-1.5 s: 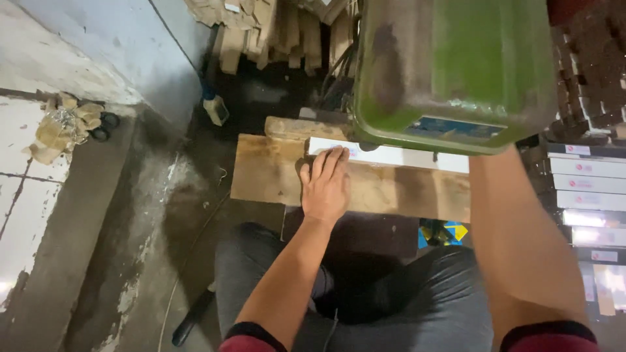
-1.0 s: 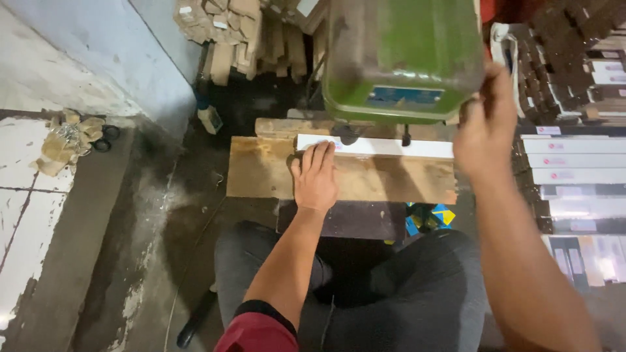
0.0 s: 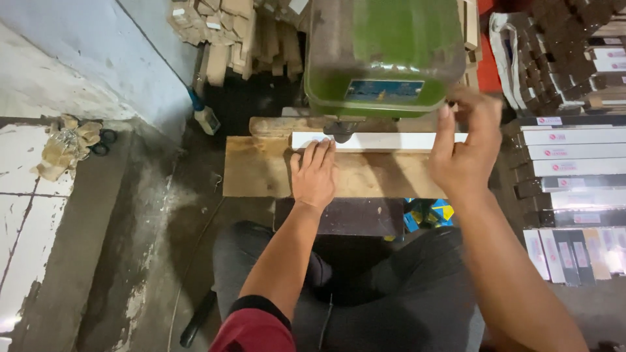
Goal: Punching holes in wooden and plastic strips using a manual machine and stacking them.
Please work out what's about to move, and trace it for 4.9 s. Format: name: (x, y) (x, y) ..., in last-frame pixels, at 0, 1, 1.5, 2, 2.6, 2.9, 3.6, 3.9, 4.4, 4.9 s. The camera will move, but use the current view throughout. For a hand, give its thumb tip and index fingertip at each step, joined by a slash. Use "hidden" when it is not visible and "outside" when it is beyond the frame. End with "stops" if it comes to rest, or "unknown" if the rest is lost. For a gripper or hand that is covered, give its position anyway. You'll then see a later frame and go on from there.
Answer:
bundle of white-faced wooden strips: (381, 142) (380, 142) (382, 142) (419, 147) (418, 143) (419, 142) (408, 140) (407, 139) (420, 143) (414, 144)
machine feed lever with black knobs: (450, 104) (404, 133) (412, 139) (412, 139) (412, 139) (412, 139) (432, 135) (420, 133) (393, 128) (432, 120)
left hand: (331, 162)/(333, 143) (328, 160)/(333, 144) (292, 140)/(291, 144) (325, 147)/(332, 148) (326, 143)/(331, 147) (327, 142)/(330, 145) (327, 142)/(324, 143) (326, 143)/(324, 143) (326, 143)/(327, 145) (327, 143)/(326, 148)
right hand: (446, 107)/(447, 95) (426, 128)/(410, 132) (472, 145)/(468, 148) (511, 153)/(505, 153) (505, 148)/(502, 147) (496, 145)/(503, 132) (389, 115)/(388, 127) (387, 70)/(386, 75) (456, 95)/(445, 64) (428, 142)/(431, 121)

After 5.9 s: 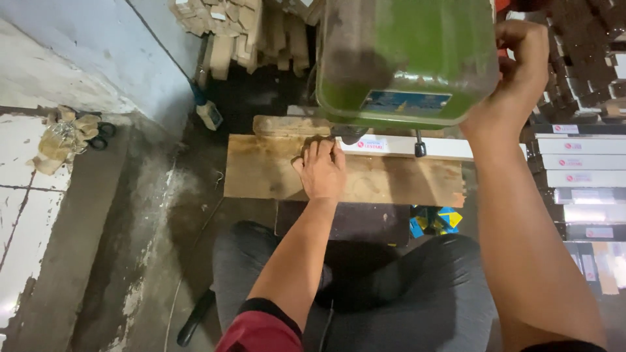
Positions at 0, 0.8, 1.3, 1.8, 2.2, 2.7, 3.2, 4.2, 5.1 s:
bundle of white-faced wooden strips: (430, 148) (431, 148) (431, 150) (408, 156) (316, 153) (307, 141) (307, 142) (305, 138) (306, 143)
machine feed lever with black knobs: (420, 147) (428, 146) (427, 146) (427, 146) (427, 146) (427, 146) (427, 146) hidden (452, 131)
left hand: (335, 148)/(334, 151) (337, 147)/(334, 151) (337, 144)/(336, 148) (310, 153)/(313, 157) (215, 154)/(218, 158) (210, 141)/(212, 142) (259, 141)/(253, 136) (329, 160)/(333, 141) (332, 169)/(338, 145)
right hand: (476, 56)/(487, 48) (450, 144)/(437, 142) (492, 168)/(510, 134) (505, 169)/(505, 169) (413, 162)/(410, 159) (402, 151)/(398, 150) (422, 152)/(414, 161) (423, 58)/(410, 68) (460, 161)/(450, 132)

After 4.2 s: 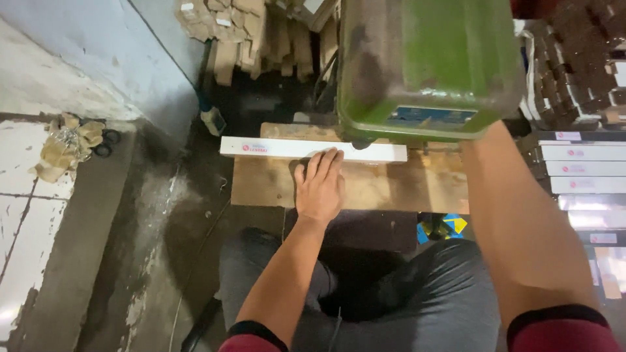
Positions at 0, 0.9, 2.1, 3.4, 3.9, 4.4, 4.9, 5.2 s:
bundle of white-faced wooden strips: (313, 150) (314, 155) (315, 153) (281, 154) (276, 151) stops
machine feed lever with black knobs: hidden (467, 148) (457, 153) (439, 159) (439, 159) (439, 159) (434, 154) (434, 157)
left hand: (337, 172)/(341, 153) (341, 181)/(346, 158) (339, 177)/(345, 157) (187, 157)/(187, 155) (179, 151)/(178, 153) (290, 160)/(285, 144) (338, 176)/(340, 157) (334, 176)/(340, 154)
right hand: (434, 72)/(421, 83) (476, 178)/(466, 150) (513, 32)/(490, 43) (371, 166)/(371, 164) (369, 162)/(366, 161) (432, 166)/(415, 174) (418, 146)/(412, 162) (425, 96)/(414, 107)

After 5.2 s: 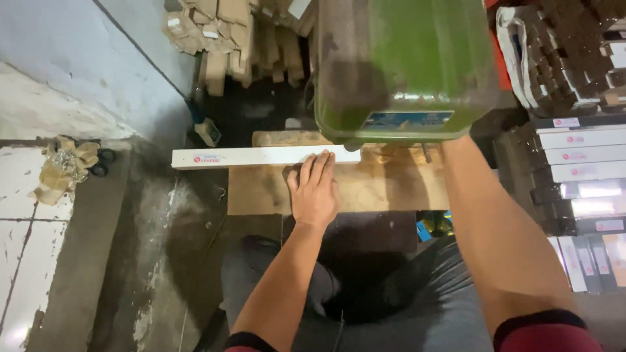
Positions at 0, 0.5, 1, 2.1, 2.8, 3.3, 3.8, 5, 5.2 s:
bundle of white-faced wooden strips: (267, 155) (266, 159) (266, 161) (270, 161) (266, 159) (266, 159) (337, 181) (397, 162) (396, 161)
machine feed lever with black knobs: (426, 153) (427, 162) (454, 140) (428, 160) (434, 154) (430, 152) (430, 152) (425, 155) (430, 146)
left hand: (328, 178)/(332, 155) (332, 183)/(332, 157) (333, 183)/(336, 158) (337, 182)/(338, 156) (334, 181)/(339, 159) (195, 162)/(173, 161) (262, 194)/(236, 171) (327, 173)/(327, 151) (326, 173)/(328, 152)
right hand: (412, 91)/(402, 103) (475, 62)/(467, 41) (468, 165)/(457, 142) (480, 51)/(483, 43) (433, 162)/(422, 179) (357, 166)/(358, 165) (438, 175)/(446, 181) (431, 162)/(429, 158) (420, 145)/(424, 143)

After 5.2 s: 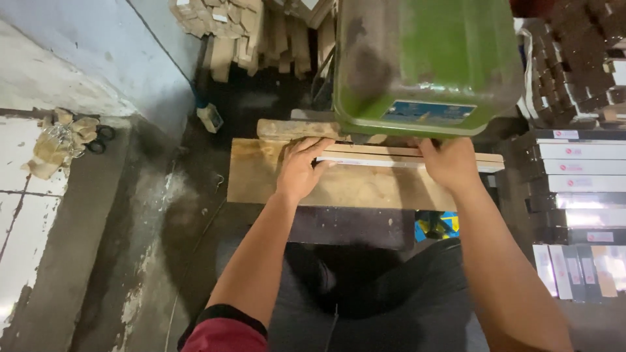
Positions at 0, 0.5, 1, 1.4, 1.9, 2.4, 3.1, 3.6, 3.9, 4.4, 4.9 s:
bundle of white-faced wooden strips: (401, 156) (400, 157) (401, 154) (402, 151) (399, 149) (400, 150) (386, 160) (305, 151) (296, 151) stops
left hand: (330, 163)/(334, 142) (327, 161)/(335, 142) (327, 156)/(324, 138) (329, 154)/(325, 140) (324, 152)/(323, 137) (321, 154)/(324, 139) (311, 165)/(308, 146) (241, 147)/(242, 132) (345, 170)/(341, 144) (344, 156)/(344, 139) (344, 158)/(343, 141)
right hand: (425, 143)/(428, 141) (442, 155)/(432, 156) (415, 177)/(410, 150) (419, 171)/(410, 146) (429, 149)/(425, 169) (440, 144)/(430, 155) (468, 174)/(467, 158) (370, 165)/(379, 145) (367, 164)/(380, 143) (404, 159)/(403, 151) (413, 144)/(417, 159)

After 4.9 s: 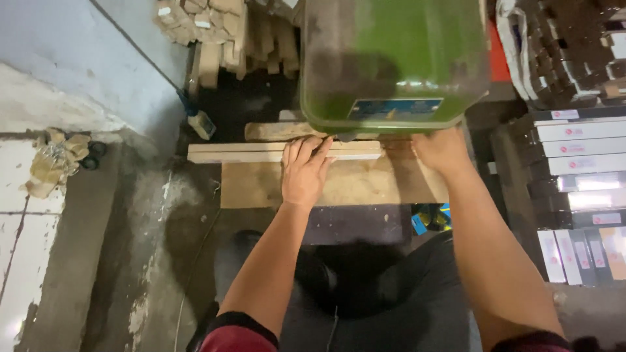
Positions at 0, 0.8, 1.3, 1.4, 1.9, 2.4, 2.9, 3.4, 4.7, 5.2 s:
bundle of white-faced wooden strips: (284, 152) (282, 149) (281, 148) (280, 147) (281, 149) (278, 155) (362, 239) outside outside outside
left hand: (334, 156)/(331, 139) (332, 150)/(332, 135) (333, 149)/(332, 135) (331, 148)/(331, 135) (333, 150)/(332, 135) (278, 161)/(279, 141) (343, 231)/(352, 213) (564, 325)/(612, 315) outside outside
right hand: (401, 139)/(407, 153) (431, 145)/(424, 157) (415, 131)/(416, 140) (414, 131)/(416, 137) (429, 153)/(412, 157) (423, 217)/(411, 209) (381, 249)/(385, 218) outside outside outside

